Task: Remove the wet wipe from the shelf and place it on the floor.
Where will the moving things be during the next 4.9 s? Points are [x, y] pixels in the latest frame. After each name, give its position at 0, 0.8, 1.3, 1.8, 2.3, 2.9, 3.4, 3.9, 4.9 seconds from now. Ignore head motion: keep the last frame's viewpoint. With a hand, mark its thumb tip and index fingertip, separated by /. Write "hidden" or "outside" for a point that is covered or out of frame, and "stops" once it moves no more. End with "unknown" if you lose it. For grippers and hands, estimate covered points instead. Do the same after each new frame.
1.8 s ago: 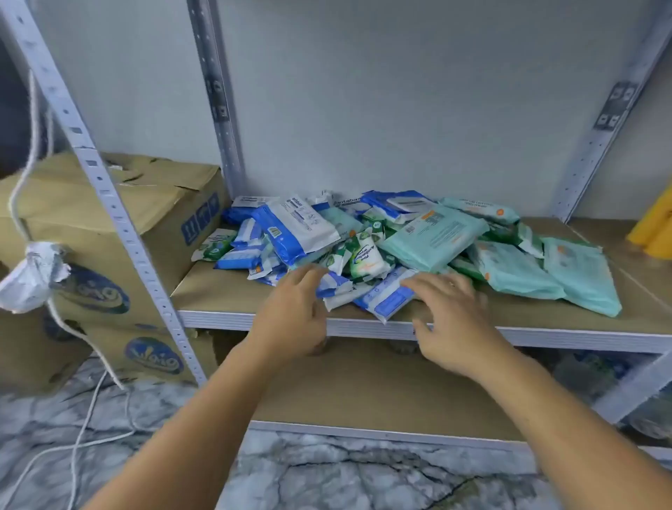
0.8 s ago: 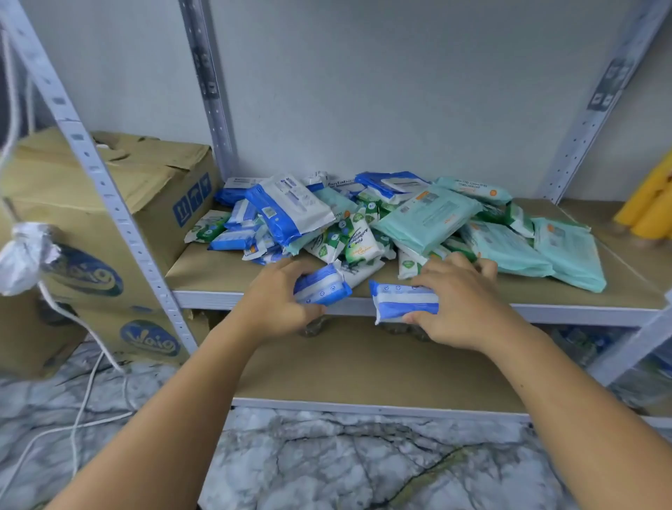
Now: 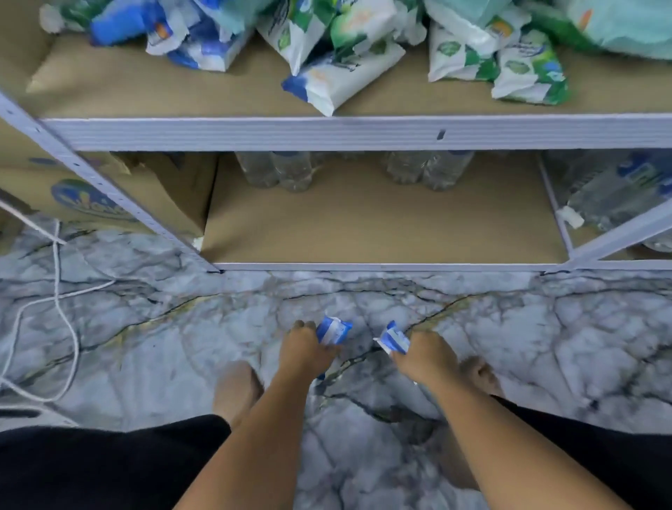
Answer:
small blue wipe pack: [331, 334] [328, 353] stops
small blue wipe pack: [394, 341] [392, 359] stops
small white and blue wipe pack: [344, 78] [344, 78] [344, 78] [377, 51] [358, 102] [345, 295] [359, 346] [357, 363] [357, 363]
small green and white wipe pack: [529, 69] [529, 69] [529, 69] [512, 62] [523, 111] [406, 312] [413, 344] [421, 342] [421, 342]
left hand: [339, 343]/[315, 337] [348, 271]/[345, 270] [378, 106]/[362, 85] [369, 89]/[345, 68] [374, 128]/[328, 99] [348, 312]/[332, 276] [363, 362]/[347, 333] [353, 334]/[345, 317] [320, 100]/[301, 44]
right hand: [392, 351]/[413, 349] [407, 256]/[413, 250] [507, 107]/[504, 116] [490, 60]/[535, 62] [530, 128]/[563, 126] [413, 338]/[421, 312] [417, 358]/[422, 334] [412, 344]/[420, 320] [401, 82]/[404, 15]

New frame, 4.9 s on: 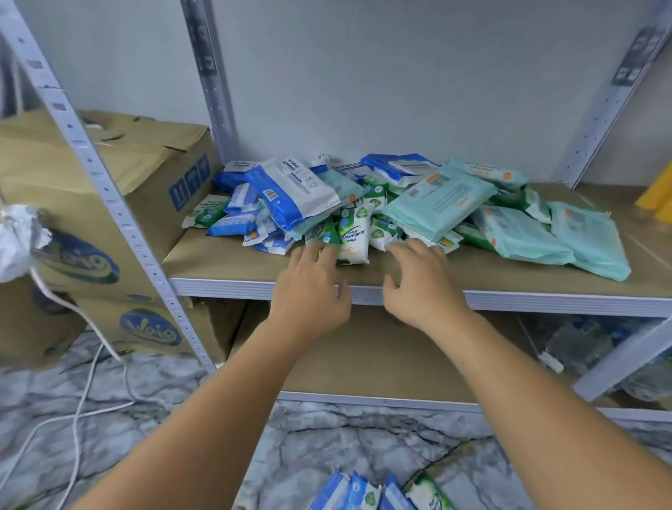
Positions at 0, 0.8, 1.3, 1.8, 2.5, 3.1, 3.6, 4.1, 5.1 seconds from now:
small green and white wipe pack: [323, 232] [316, 253] [323, 260] [351, 381] [341, 474] [336, 498] stops
small green and white wipe pack: [354, 233] [363, 269] [343, 446] stops
small green and white wipe pack: [385, 232] [390, 253] [405, 257] [418, 378] [400, 488] outside stops
large blue and white wipe pack: [293, 190] [293, 190] [293, 190] [293, 190] [293, 190] [293, 190] [293, 190] [295, 187] [327, 219]
large mint green wipe pack: [438, 202] [438, 202] [438, 202] [438, 202] [438, 202] [438, 202] [438, 202] [441, 197] [455, 214]
left hand: [343, 281]/[333, 251] [328, 263]/[298, 257] [332, 277]/[304, 272] [350, 412]/[326, 385] [344, 494]/[325, 479] [355, 449]/[342, 426] [352, 339]/[348, 313] [320, 222]/[307, 189] [347, 240]/[305, 198]
right hand: [389, 273]/[389, 241] [385, 268]/[399, 257] [404, 271]/[425, 266] [424, 394]/[443, 388] outside/[424, 503] [396, 445]/[409, 430] [420, 333]/[421, 313] [409, 235]/[422, 207] [419, 234]/[466, 215]

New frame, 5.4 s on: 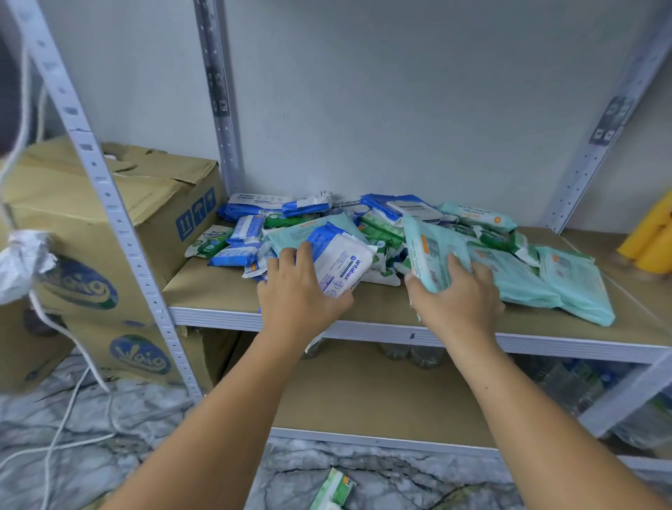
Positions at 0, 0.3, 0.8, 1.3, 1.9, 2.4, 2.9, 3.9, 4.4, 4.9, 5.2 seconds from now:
large blue and white wipe pack: [333, 266] [322, 325] [294, 486] outside [284, 503] outside stops
large mint green wipe pack: [436, 256] [404, 321] [371, 488] outside outside outside stops
small white and blue wipe pack: [382, 277] [382, 277] [382, 277] [382, 277] [382, 277] [382, 277] [382, 277] [380, 284] [398, 313] [414, 434] outside
small green and white wipe pack: hidden [427, 274] [427, 274] [427, 274] [427, 274] [427, 274] [427, 274] [426, 281] [451, 301] [480, 433] outside
left hand: [350, 289]/[307, 244] [343, 346]/[296, 303] [309, 509]/[271, 450] outside/[275, 492] outside/[283, 492] [341, 383]/[330, 363] [357, 319]/[346, 301] [378, 296]/[351, 277] [395, 333]/[372, 328] [407, 463]/[385, 443] outside
right hand: [412, 273]/[452, 255] [390, 355]/[421, 319] outside/[383, 503] outside/[377, 506] outside/[375, 495] [380, 387]/[386, 362] [431, 284]/[437, 257] [421, 289]/[445, 297] [442, 311]/[466, 316] [471, 449]/[497, 451] outside

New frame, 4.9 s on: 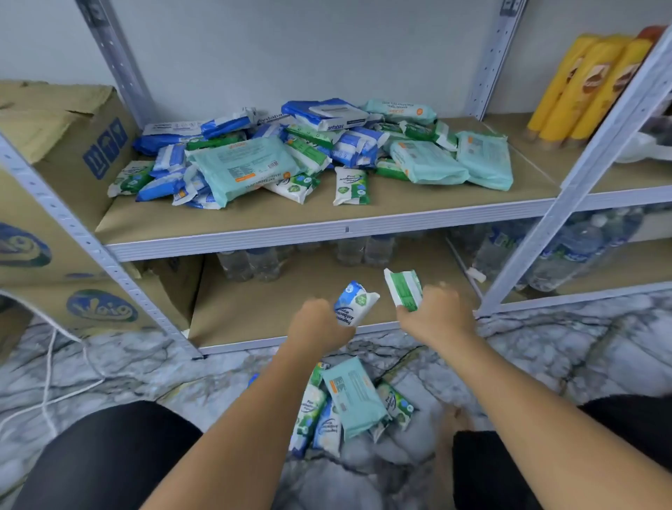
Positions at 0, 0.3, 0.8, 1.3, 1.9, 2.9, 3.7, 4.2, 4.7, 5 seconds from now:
small white and blue wipe pack: [355, 303] [320, 405] [331, 463] [334, 476] stops
small green and white wipe pack: [403, 288] [406, 392] [381, 461] [378, 472] stops
small green and white wipe pack: [294, 187] [294, 187] [294, 187] [294, 187] [294, 187] [311, 197] [332, 221] [372, 313] [366, 343] [363, 343]
small green and white wipe pack: [351, 186] [351, 186] [351, 186] [351, 186] [351, 186] [361, 193] [382, 216] [420, 313] [393, 357] [390, 354]
left hand: [354, 327]/[336, 318] [332, 433]/[312, 427] [346, 478]/[308, 445] [337, 415]/[324, 400] [318, 236]/[317, 221] [321, 195]/[297, 196] [329, 241]/[316, 223] [359, 320]/[362, 306] [353, 349]/[362, 329] [354, 347]/[358, 329]
right hand: [401, 304]/[421, 302] [410, 412]/[423, 408] [372, 479]/[388, 475] [381, 407]/[396, 407] [365, 226]/[372, 210] [359, 203]/[380, 199] [383, 228]/[399, 232] [425, 326]/[435, 317] [395, 367]/[405, 359] [389, 362]/[402, 352]

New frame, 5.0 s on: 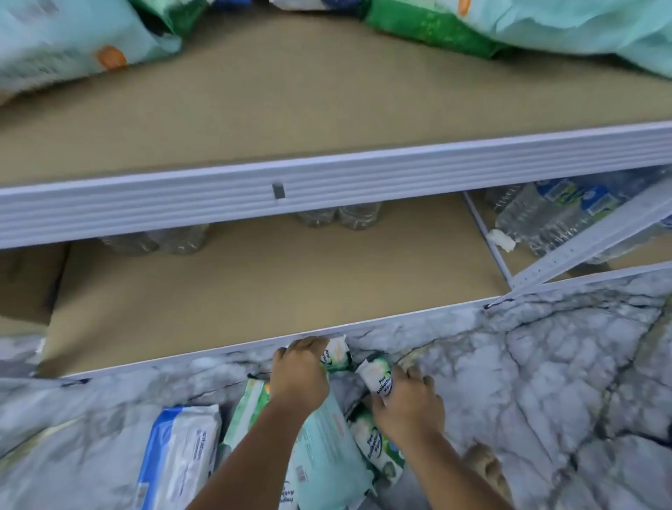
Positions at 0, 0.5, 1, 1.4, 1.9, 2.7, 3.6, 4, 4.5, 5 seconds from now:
small green and white wipe pack: [335, 354] [320, 356] stops
small blue wipe pack: outside outside outside outside outside hidden [234, 447] [242, 436] [232, 448] [222, 459]
small green and white wipe pack: outside outside outside outside outside outside [354, 455] [369, 440] outside outside
left hand: [321, 365]/[327, 333] [256, 365]/[277, 338] outside outside outside unknown
right hand: [375, 389]/[393, 368] [325, 360]/[348, 325] [43, 116]/[95, 71] outside [149, 37]/outside outside/[220, 1] [368, 486]/[384, 489] [383, 461]/[386, 417] [326, 453]/[341, 412] outside

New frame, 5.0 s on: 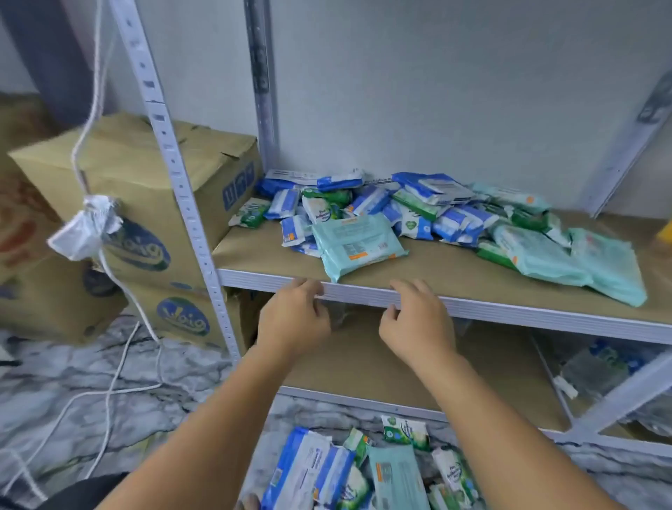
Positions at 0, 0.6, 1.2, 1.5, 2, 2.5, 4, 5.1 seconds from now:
small blue wipe pack: [295, 229] [295, 229] [284, 236] [281, 235] [291, 255] [333, 407] [370, 464] [370, 464]
small green and white wipe pack: [321, 211] [321, 211] [319, 218] [323, 229] [356, 278] [411, 451] [446, 507] [446, 507]
large mint green wipe pack: [358, 243] [373, 238] [394, 255] [394, 255] [394, 255] [394, 255] [394, 255] [403, 249]
large mint green wipe pack: [540, 254] [540, 254] [540, 254] [540, 254] [540, 254] [540, 254] [540, 254] [531, 241]
left hand: [316, 304]/[321, 296] [300, 256]/[301, 225] [286, 237]/[261, 238] [288, 248]/[262, 249] [300, 271]/[275, 275] [339, 427]/[324, 420] [430, 308]/[427, 294] [424, 262]/[393, 235]
right hand: [392, 302]/[392, 280] [350, 252]/[359, 267] [317, 230]/[338, 218] [319, 238]/[345, 230] [342, 287]/[365, 279] [413, 465]/[425, 465] [477, 327]/[476, 315] [507, 254]/[550, 243]

